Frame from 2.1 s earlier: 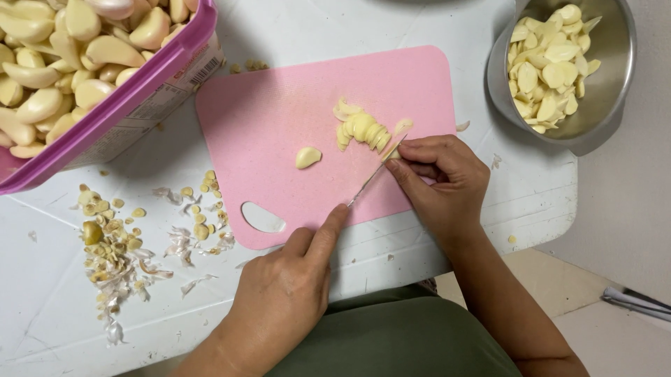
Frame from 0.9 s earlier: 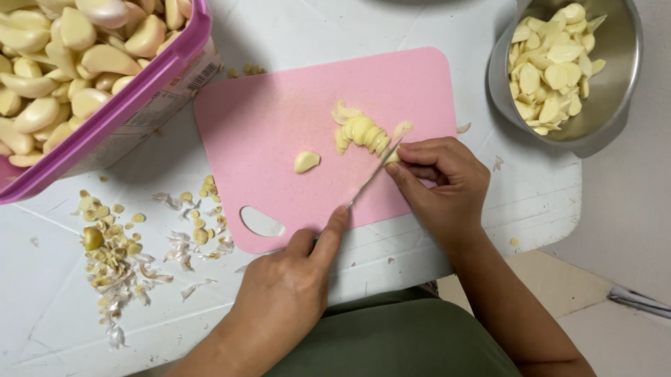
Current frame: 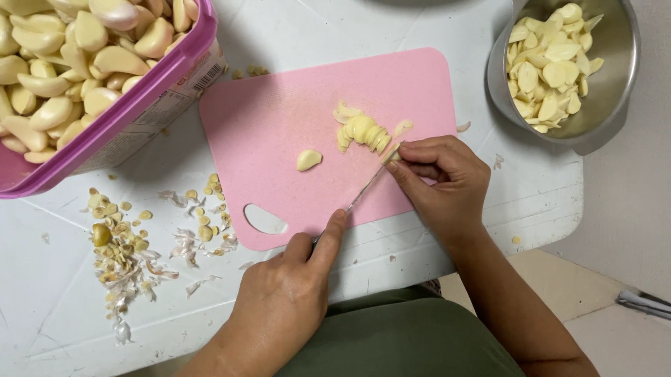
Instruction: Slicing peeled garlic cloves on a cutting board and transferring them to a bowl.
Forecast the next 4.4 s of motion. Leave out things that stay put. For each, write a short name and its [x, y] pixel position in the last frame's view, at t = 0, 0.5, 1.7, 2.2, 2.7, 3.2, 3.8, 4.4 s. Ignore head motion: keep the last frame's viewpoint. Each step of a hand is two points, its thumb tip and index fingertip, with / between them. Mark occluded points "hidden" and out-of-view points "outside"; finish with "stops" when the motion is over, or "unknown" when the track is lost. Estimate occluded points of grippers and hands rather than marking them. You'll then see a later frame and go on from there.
left hand: [305, 270]/[339, 211] [302, 275]/[339, 212] [304, 262]/[334, 203] [300, 276]/[336, 218] [304, 275]/[340, 210] [307, 272]/[343, 207] [312, 259]/[347, 199] [300, 281]/[338, 218]

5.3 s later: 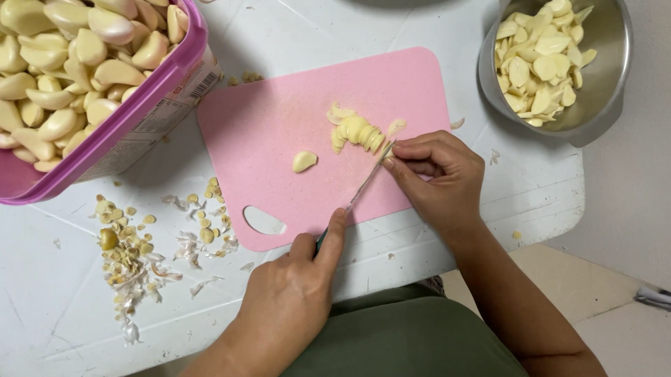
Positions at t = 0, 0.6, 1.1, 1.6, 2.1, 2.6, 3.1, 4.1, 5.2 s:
small knife with green handle: [356, 195] [358, 192] [355, 191] [352, 201] [355, 197] [361, 192] [367, 177] [355, 198] [370, 176]
left hand: [303, 278]/[338, 212] [311, 269]/[342, 207] [305, 271]/[335, 208] [301, 282]/[333, 219] [305, 279]/[338, 213] [313, 269]/[344, 206] [323, 247]/[353, 189] [304, 278]/[337, 216] [326, 242]/[357, 189]

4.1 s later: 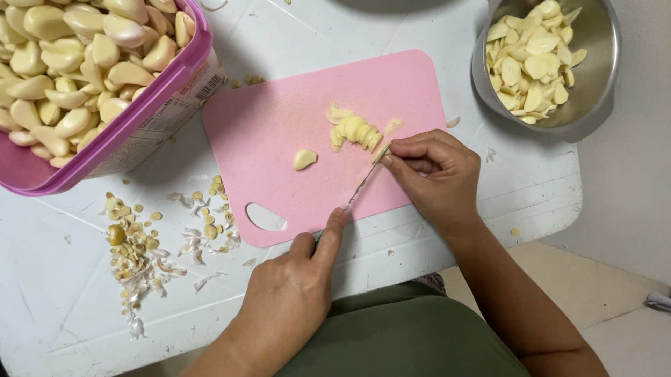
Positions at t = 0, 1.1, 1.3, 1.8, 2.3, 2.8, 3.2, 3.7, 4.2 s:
small knife with green handle: [354, 195] [368, 174] [357, 188] [349, 197] [354, 196] [359, 191] [365, 183] [364, 182] [352, 197]
left hand: [305, 274]/[337, 212] [326, 239]/[356, 186] [311, 262]/[341, 201] [298, 275]/[330, 213] [306, 273]/[336, 214] [314, 266]/[342, 205] [322, 255]/[349, 196] [319, 253]/[348, 195] [301, 274]/[332, 213]

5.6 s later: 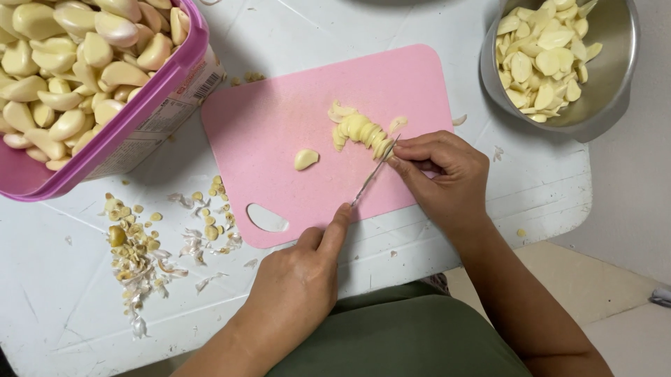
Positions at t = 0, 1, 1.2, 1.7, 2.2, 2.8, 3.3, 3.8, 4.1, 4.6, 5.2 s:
small knife with green handle: [361, 192] [367, 179] [357, 189] [358, 193] [361, 190] [362, 190] [357, 190] [358, 194] [361, 190] [368, 182] [372, 176]
left hand: [312, 267]/[344, 206] [321, 252]/[351, 192] [310, 262]/[339, 204] [309, 270]/[339, 209] [310, 265]/[343, 205] [312, 267]/[344, 206] [310, 259]/[339, 205] [309, 263]/[339, 210] [313, 260]/[342, 205] [319, 252]/[350, 194] [324, 245]/[356, 187]

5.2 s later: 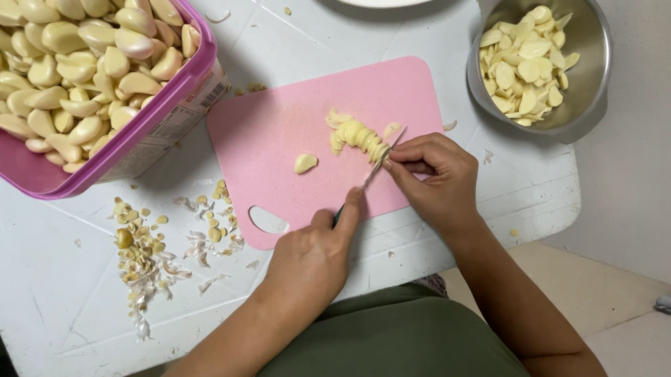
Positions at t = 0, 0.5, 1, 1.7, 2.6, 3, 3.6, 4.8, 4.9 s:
small knife with green handle: [368, 179] [351, 193] [353, 207] [353, 215] [361, 202] [362, 198] [357, 202] [366, 195] [368, 193]
peeled garlic clove: [305, 163] [305, 163] [305, 163] [377, 154] [398, 162] stops
left hand: [323, 246]/[353, 189] [316, 244]/[331, 213] [333, 244]/[339, 206] [336, 251]/[340, 210] [328, 257]/[345, 209] [321, 264]/[342, 213] [310, 268]/[339, 216] [323, 263]/[351, 209] [322, 261]/[352, 208]
right hand: [383, 160]/[390, 156] [398, 157]/[403, 148] [419, 112]/[418, 93] [382, 165]/[371, 137] [394, 174]/[404, 161] [395, 168]/[402, 161] stops

